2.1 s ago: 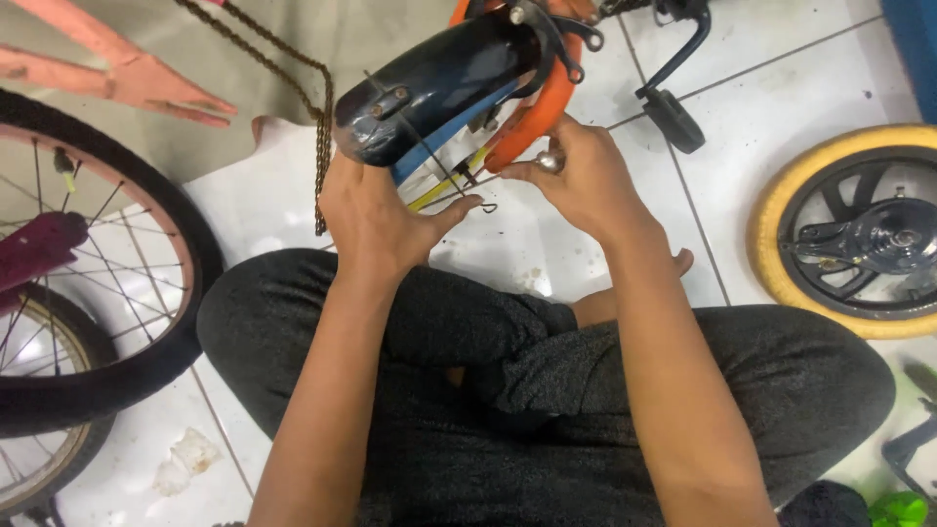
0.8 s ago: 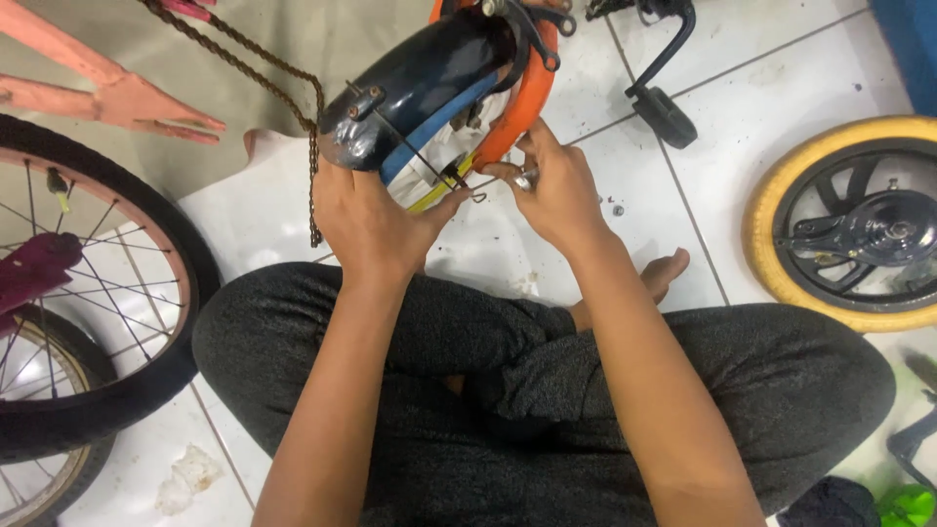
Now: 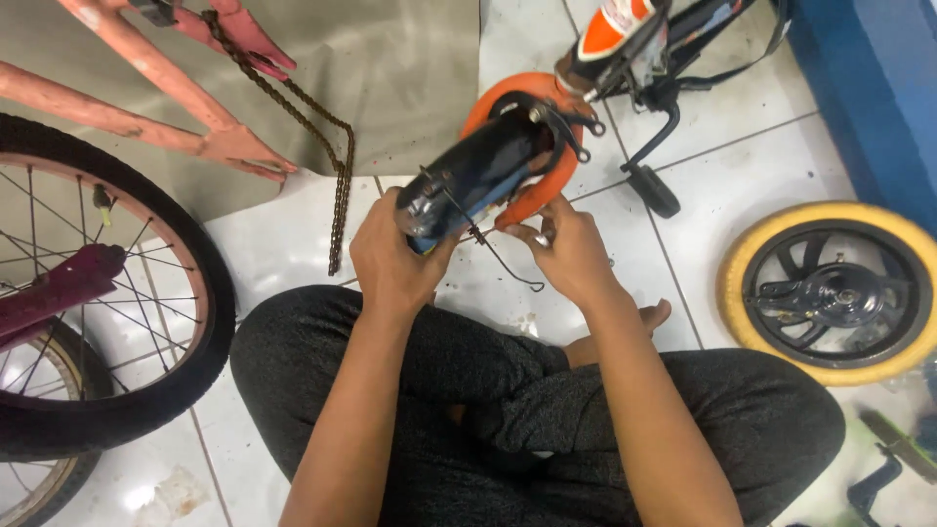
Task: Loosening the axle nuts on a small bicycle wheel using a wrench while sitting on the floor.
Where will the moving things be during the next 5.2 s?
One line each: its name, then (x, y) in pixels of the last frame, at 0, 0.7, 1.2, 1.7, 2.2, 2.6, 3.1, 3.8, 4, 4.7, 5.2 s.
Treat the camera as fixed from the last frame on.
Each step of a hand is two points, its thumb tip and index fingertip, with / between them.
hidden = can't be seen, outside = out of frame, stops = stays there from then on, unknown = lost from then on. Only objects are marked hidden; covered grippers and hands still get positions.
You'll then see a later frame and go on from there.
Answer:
small black bicycle with orange fork and multicolored wheel: (564, 95) (616, 185) (602, 185) (597, 175) (620, 221) (609, 273) (610, 310) (597, 306) (589, 296) (590, 283) (582, 286)
silver offset ring wrench: (543, 239) (555, 277) (639, 294) (654, 207) (634, 275) (621, 318) (607, 363) (539, 205) (532, 210) (512, 235) (519, 179)
left hand: (462, 226)/(418, 200) (476, 270)/(479, 218) (465, 276)/(474, 220) (467, 270)/(465, 214) (476, 283)/(484, 234) (479, 310)/(484, 256) (438, 311)/(494, 272) (455, 322)/(493, 282) (445, 321)/(491, 281) (452, 331)/(490, 292) (440, 326)/(491, 287)
right hand: (508, 228)/(523, 206) (538, 267)/(545, 276) (584, 259)/(606, 264) (607, 176)/(691, 98) (614, 211)/(677, 188) (603, 249)/(665, 235) (602, 338)/(596, 344) (513, 204)/(510, 189) (493, 208)/(493, 198) (502, 239)/(498, 246) (501, 183)/(490, 185)

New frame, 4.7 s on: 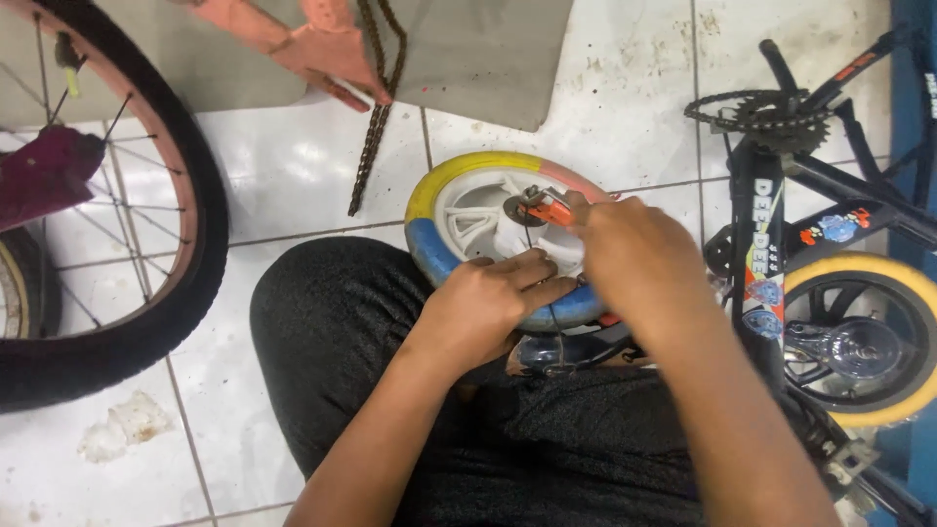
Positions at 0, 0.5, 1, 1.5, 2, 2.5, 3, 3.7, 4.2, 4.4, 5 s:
small black bicycle with orange fork and multicolored wheel: (681, 307) (683, 315) (689, 349) (676, 339) (685, 339) (679, 337) (689, 330) (700, 318) (694, 320) stops
silver offset ring wrench: (608, 234) (633, 169) (666, 233) (659, 229) (662, 229) (652, 247) (656, 234) (671, 228) (665, 234) (658, 233) (650, 233)
left hand: (501, 318)/(559, 289) (499, 316)/(573, 290) (495, 214)/(544, 177) (549, 210)/(540, 198) (550, 146)/(540, 173) (531, 196)/(526, 191) (531, 199)/(524, 189) (529, 205)/(532, 189) (524, 218)/(527, 196) (523, 222)/(529, 156) (522, 232)/(526, 185)
right hand: (598, 238)/(583, 240) (610, 168)/(591, 166) (640, 216)/(629, 205) (647, 213)/(629, 204) (646, 214)/(633, 203) (599, 244)/(619, 220) (603, 231)/(614, 211) (602, 234)/(613, 210) (606, 234)/(616, 207) (602, 234)/(612, 210) (602, 230)/(610, 213)

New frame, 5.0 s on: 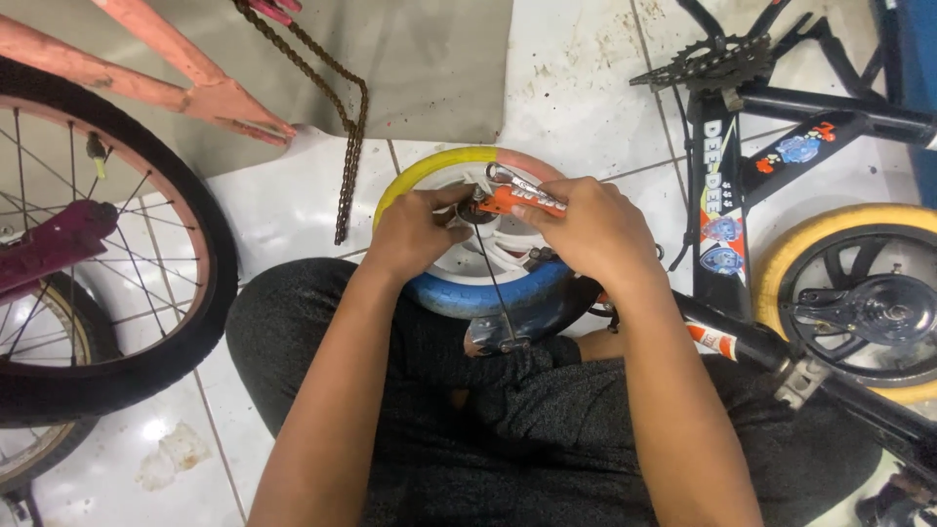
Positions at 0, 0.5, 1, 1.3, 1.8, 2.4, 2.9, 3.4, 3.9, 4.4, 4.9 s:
small black bicycle with orange fork and multicolored wheel: (637, 293) (645, 292) (640, 292) (641, 292) (637, 270) (652, 281) (641, 279) (673, 254) (644, 132) (593, 63) (605, 55)
silver offset ring wrench: (571, 209) (575, 206) (589, 178) (571, 236) (552, 321) (559, 298) (573, 302) (587, 307) stops
left hand: (467, 231)/(468, 188) (472, 239)/(470, 196) (457, 249)/(466, 194) (464, 241)/(466, 192) (483, 244)/(482, 196) (474, 343)/(504, 284) (475, 324)/(503, 273) (502, 309)/(511, 256) (466, 230)/(466, 212) (467, 164)/(430, 125) (470, 161)/(439, 116)
right hand: (524, 213)/(542, 199) (524, 210)/(543, 189) (565, 173)/(574, 165) (600, 260)/(593, 240) (596, 336)/(589, 330) (608, 304)/(603, 291) (577, 322)/(625, 271) (639, 246)/(677, 232) (617, 120)/(644, 118) (575, 19)/(578, 14) (590, 11)/(601, 21)

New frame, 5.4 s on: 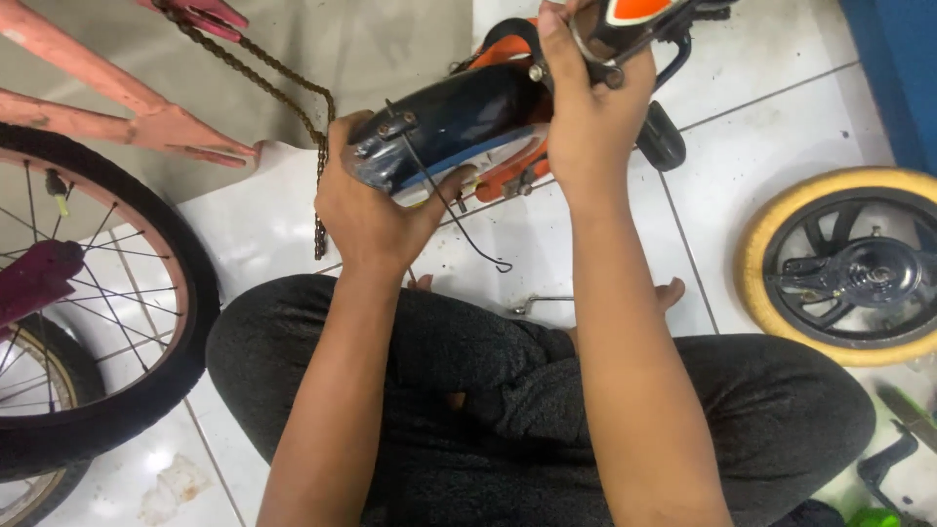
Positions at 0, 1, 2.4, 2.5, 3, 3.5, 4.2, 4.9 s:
small black bicycle with orange fork and multicolored wheel: (571, 51) (576, 41) (568, 83) (567, 72) (551, 45) (564, 79) (565, 70) (549, 83)
small metal washer: hidden hidden (603, 226) (603, 226) (603, 226) (603, 226) (572, 233) (552, 241)
left hand: (470, 170)/(380, 122) (453, 156)/(387, 102) (474, 200)/(393, 98) (471, 191)/(391, 94) (464, 192)/(397, 96) (471, 196)/(395, 103) (470, 192)/(389, 101) (463, 193)/(386, 99)
right hand: (550, 15)/(560, 18) (533, 146)/(588, 67) (514, 246)/(505, 239) (537, 242)/(525, 237) (571, 254)/(615, 217) (565, 245)/(580, 228) (575, 236)/(566, 229) (551, 237)/(556, 239)

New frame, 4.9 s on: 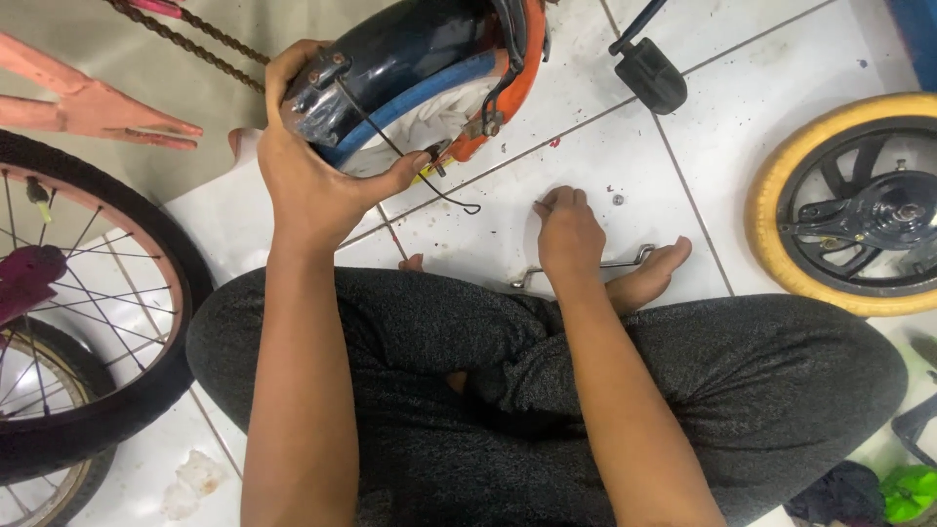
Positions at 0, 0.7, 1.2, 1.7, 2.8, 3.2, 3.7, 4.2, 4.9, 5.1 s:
small black bicycle with orange fork and multicolored wheel: (498, 15) (506, 4) (508, 2) (516, 15) (514, 16) (513, 15) outside outside outside outside
small metal washer: (542, 206) (449, 173) (451, 176) (446, 169) (447, 166) (445, 165) (442, 164) (439, 159) stops
right hand: (543, 204)/(549, 205) (450, 177)/(442, 186) (456, 183)/(451, 180) (447, 179)/(446, 180) (449, 182)/(451, 169) (443, 182)/(461, 169) (453, 178)/(449, 168) (441, 184)/(451, 163) (441, 183)/(450, 159) (444, 177)/(449, 162)

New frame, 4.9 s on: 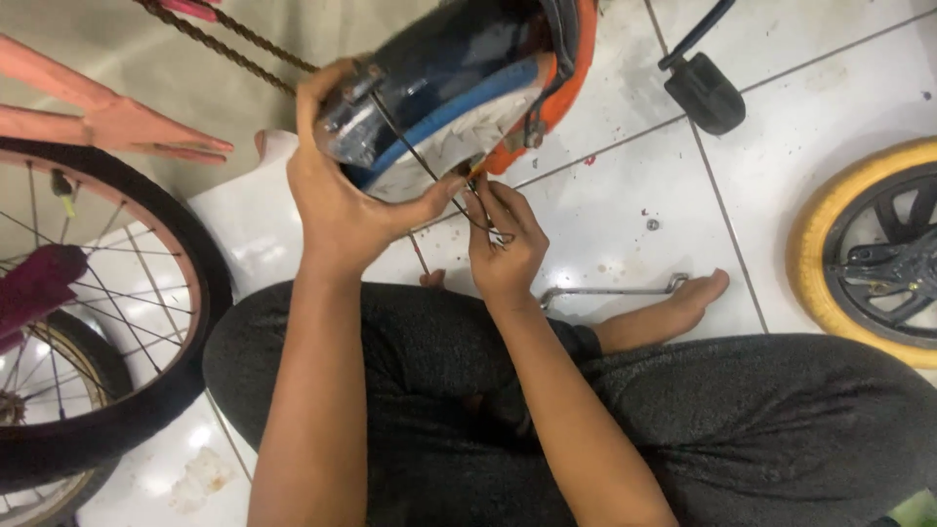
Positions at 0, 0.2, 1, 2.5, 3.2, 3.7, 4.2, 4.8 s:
small black bicycle with orange fork and multicolored wheel: (559, 15) outside (563, 16) outside outside outside (547, 2) (551, 7)
left hand: (456, 177)/(354, 71) (462, 183)/(361, 77) (452, 176)/(356, 77) (474, 195)/(347, 73) (462, 169)/(347, 71) (461, 173)/(343, 71) (463, 171)/(342, 72) (451, 167)/(340, 72)
right hand: (473, 202)/(484, 179) (476, 197)/(482, 181) (479, 185)/(487, 177) (473, 210)/(498, 162) (488, 205)/(496, 174) (482, 183)/(474, 171) (486, 178)/(488, 171) (478, 176)/(486, 162)

